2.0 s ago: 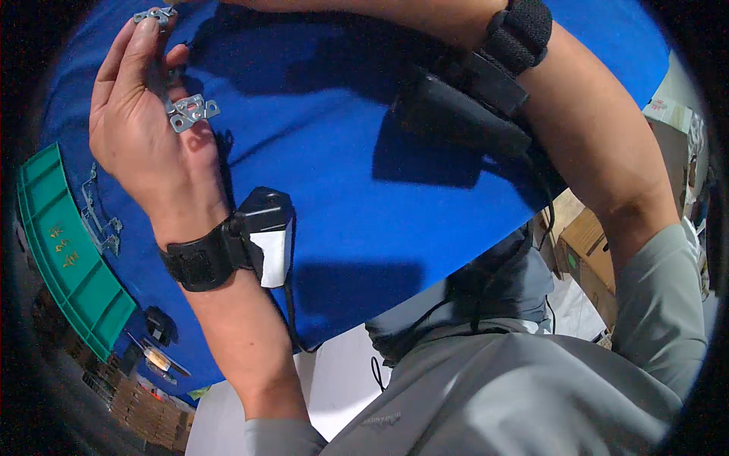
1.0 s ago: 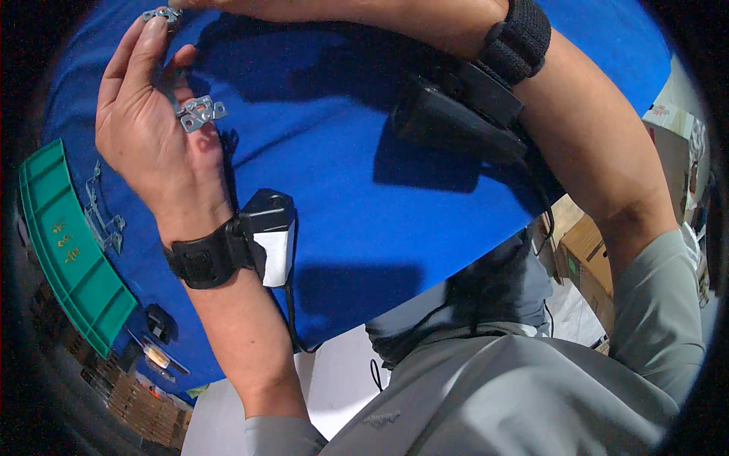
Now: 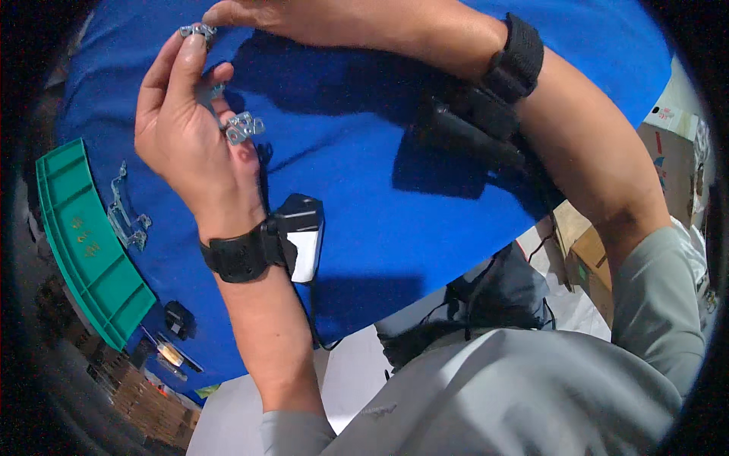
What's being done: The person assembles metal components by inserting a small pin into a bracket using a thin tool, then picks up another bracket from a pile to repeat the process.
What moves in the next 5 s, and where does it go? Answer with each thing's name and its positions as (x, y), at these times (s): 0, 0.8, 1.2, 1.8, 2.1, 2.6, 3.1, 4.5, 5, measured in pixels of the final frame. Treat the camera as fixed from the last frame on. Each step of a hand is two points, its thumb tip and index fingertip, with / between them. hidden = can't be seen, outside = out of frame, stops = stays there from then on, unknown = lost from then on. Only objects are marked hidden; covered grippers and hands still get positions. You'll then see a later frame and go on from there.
silver metal bracket: (223, 115) (223, 118) (224, 117) (226, 116) (230, 113) (219, 110) (245, 121) (265, 96) (265, 98)
thin metal tool: hidden (231, 29) (242, 28) (244, 14) (249, 13) (244, 3) hidden hidden hidden
left hand: (193, 39)/(187, 37) (196, 60)/(193, 54) (201, 61)/(194, 56) (204, 58)/(197, 51) (209, 57)/(204, 51) (206, 44)/(196, 39) (200, 35)/(197, 26) (207, 22)/(207, 13) unknown
right hand: (228, 10)/outside (233, 36)/(259, 27) (239, 32)/(255, 25) (236, 24)/(241, 16) (235, 26)/(243, 13) (227, 10)/(250, 0) (233, 8)/outside (217, 10)/(258, 10) (218, 9)/(263, 10)

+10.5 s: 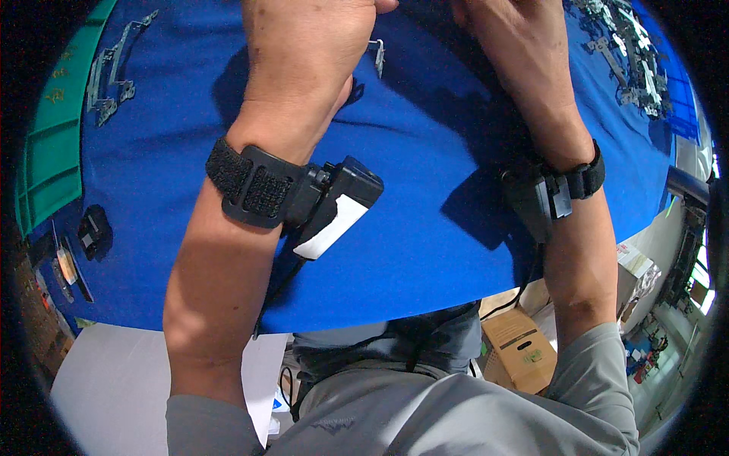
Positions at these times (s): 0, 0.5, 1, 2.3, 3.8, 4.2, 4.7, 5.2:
silver metal bracket: (377, 46) (384, 46) (381, 46) (382, 45) hidden (343, 7) (337, 22) (339, 46)

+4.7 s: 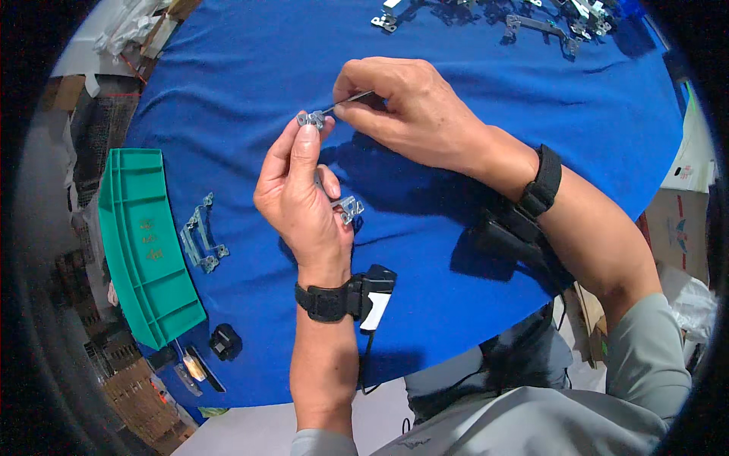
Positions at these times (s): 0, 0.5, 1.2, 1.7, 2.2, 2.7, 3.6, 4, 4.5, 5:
silver metal bracket: (323, 185) (335, 196) (329, 195) (322, 182) (320, 179) (315, 181) (317, 177) (313, 177) (316, 177) (328, 192)
right hand: (347, 106)/(353, 97) (343, 102)/(357, 92) (339, 114)/(355, 101) (336, 93)/(355, 90) (332, 99)/(358, 96) (333, 101)/(354, 95) (334, 99)/(348, 94) (333, 99)/(349, 91) (336, 95)/(354, 94) (347, 104)/(362, 101)

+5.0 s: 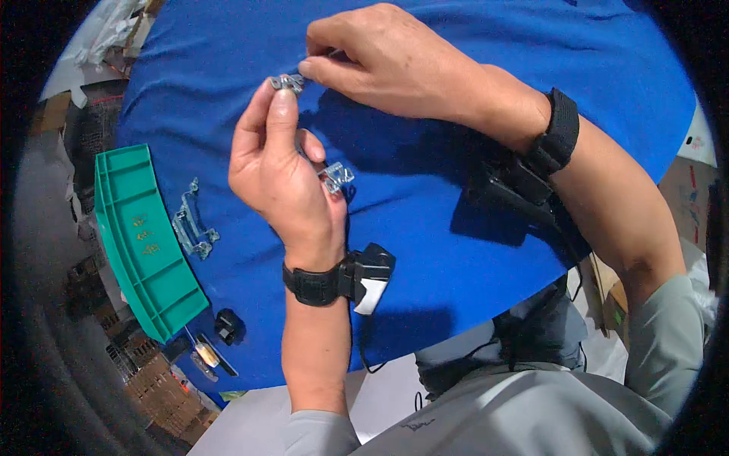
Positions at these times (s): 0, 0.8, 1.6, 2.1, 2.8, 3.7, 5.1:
silver metal bracket: (310, 161) (310, 158) (303, 152) (302, 160) (304, 150) stops
right hand: (322, 63)/(341, 58) (301, 70)/(307, 57) (310, 58)/(329, 51) (304, 58)/(326, 55) (312, 57)/(334, 51) (305, 53)/(330, 48) (304, 59)/(331, 54)

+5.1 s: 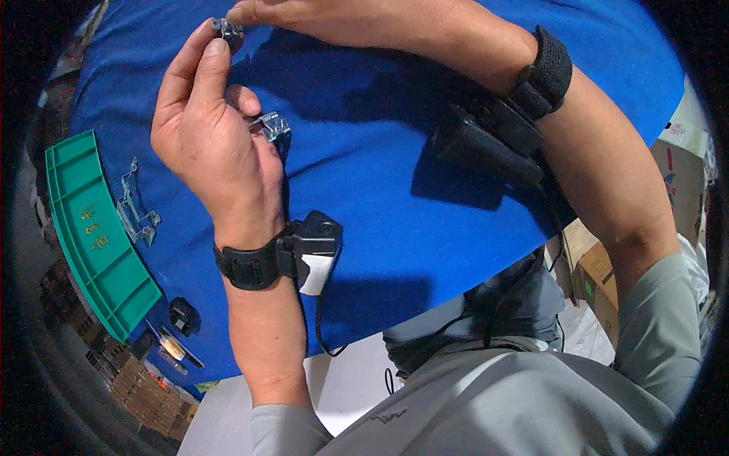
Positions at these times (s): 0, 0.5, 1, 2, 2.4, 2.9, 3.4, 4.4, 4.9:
silver metal bracket: (239, 112) (245, 114) (248, 115) (251, 119) (247, 122) (252, 117) (243, 126) (271, 124) (287, 117)
left hand: (219, 42)/(214, 25) (218, 41)/(217, 27) (216, 41)/(217, 26) (216, 42)/(215, 26) (212, 44)/(212, 29) (213, 40)/(212, 25) (206, 45)/(204, 31) (220, 51)/(216, 34) (232, 44)/(231, 24)
right hand: (236, 4)/outside (243, 5)/outside (246, 5)/(280, 1) (244, 7)/outside (238, 12)/(266, 1) (242, 4)/outside (236, 12)/(259, 1) (248, 21)/(276, 8) (255, 13)/(286, 5)

